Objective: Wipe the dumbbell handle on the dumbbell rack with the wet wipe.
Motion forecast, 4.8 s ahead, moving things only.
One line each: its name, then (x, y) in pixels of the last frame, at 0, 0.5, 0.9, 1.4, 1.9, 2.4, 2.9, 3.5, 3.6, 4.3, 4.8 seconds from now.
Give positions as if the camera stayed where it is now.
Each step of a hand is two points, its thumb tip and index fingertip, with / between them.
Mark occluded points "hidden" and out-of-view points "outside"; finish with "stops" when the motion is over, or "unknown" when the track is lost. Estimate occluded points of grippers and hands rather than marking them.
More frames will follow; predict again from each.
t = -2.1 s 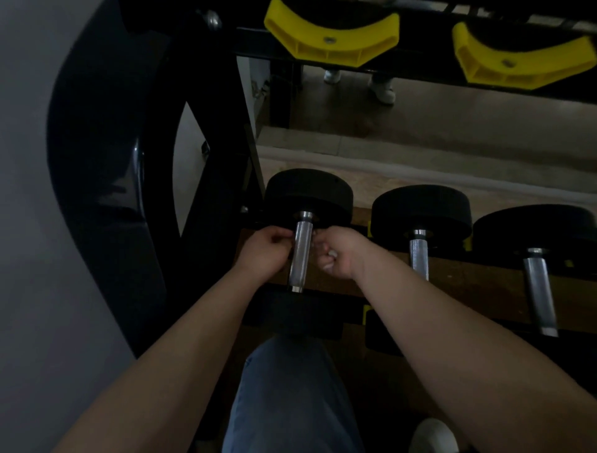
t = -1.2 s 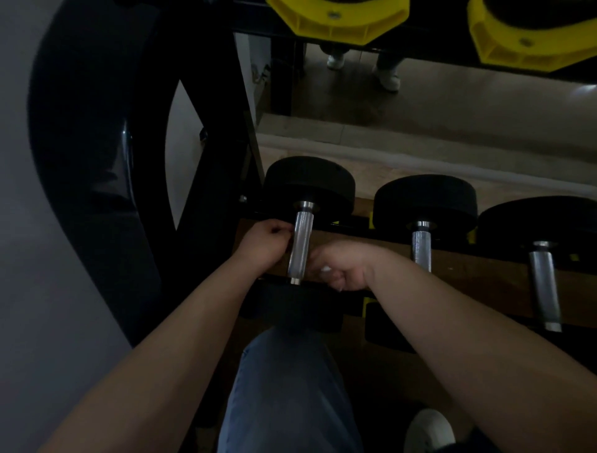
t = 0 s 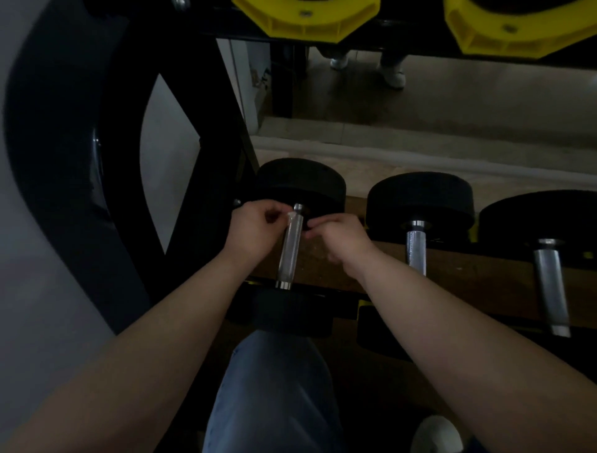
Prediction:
small white wet wipe: (292, 216) (282, 234) (295, 240) (290, 243) (286, 246) (283, 249) (279, 254) (303, 257) (307, 258) (333, 261) (334, 264)
left hand: (289, 214)/(292, 207) (281, 235)/(282, 232) (292, 240)/(294, 233) (296, 255)/(301, 249) (291, 274)/(299, 270) (281, 246)/(280, 245) (275, 254)/(280, 259) (277, 279)/(283, 279) (280, 273)/(287, 274) (283, 239)/(296, 237) (284, 232)/(287, 237)
right hand: (309, 228)/(305, 218) (287, 248)/(302, 223) (292, 243)/(303, 222) (299, 242)/(301, 227) (305, 237)/(298, 233) (305, 236)/(299, 229) (302, 233)/(299, 231) (311, 227)/(304, 228) (310, 226)/(304, 229) (321, 227)/(312, 221) (324, 229)/(310, 224)

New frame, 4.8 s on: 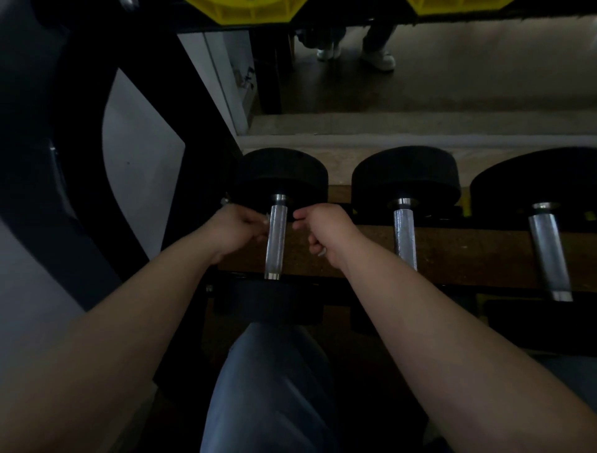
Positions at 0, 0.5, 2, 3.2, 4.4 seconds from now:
small white wet wipe: (322, 251) (322, 255) (289, 225) hidden hidden
left hand: (268, 224)/(272, 229) (266, 227)/(274, 230) (283, 223)/(288, 219) (263, 223)/(272, 216) (271, 224)/(270, 215)
right hand: (307, 217)/(293, 213) (307, 220)/(292, 217) (300, 219)/(289, 215) (284, 242)/(285, 244) (288, 260)/(285, 261)

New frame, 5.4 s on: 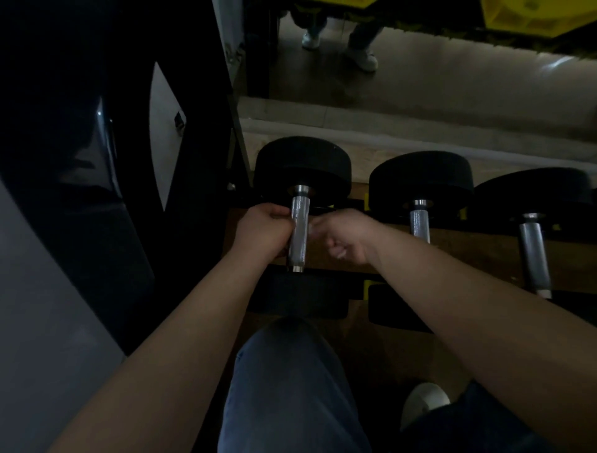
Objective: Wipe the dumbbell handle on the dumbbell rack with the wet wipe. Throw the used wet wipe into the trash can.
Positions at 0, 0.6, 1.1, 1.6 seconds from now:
left hand: (296, 218)/(292, 210) (292, 224)/(296, 212) (282, 225)/(295, 213) (275, 202)/(290, 192)
right hand: (312, 233)/(305, 228) (300, 208)/(296, 210) (297, 217)/(292, 220) (321, 215)/(318, 217)

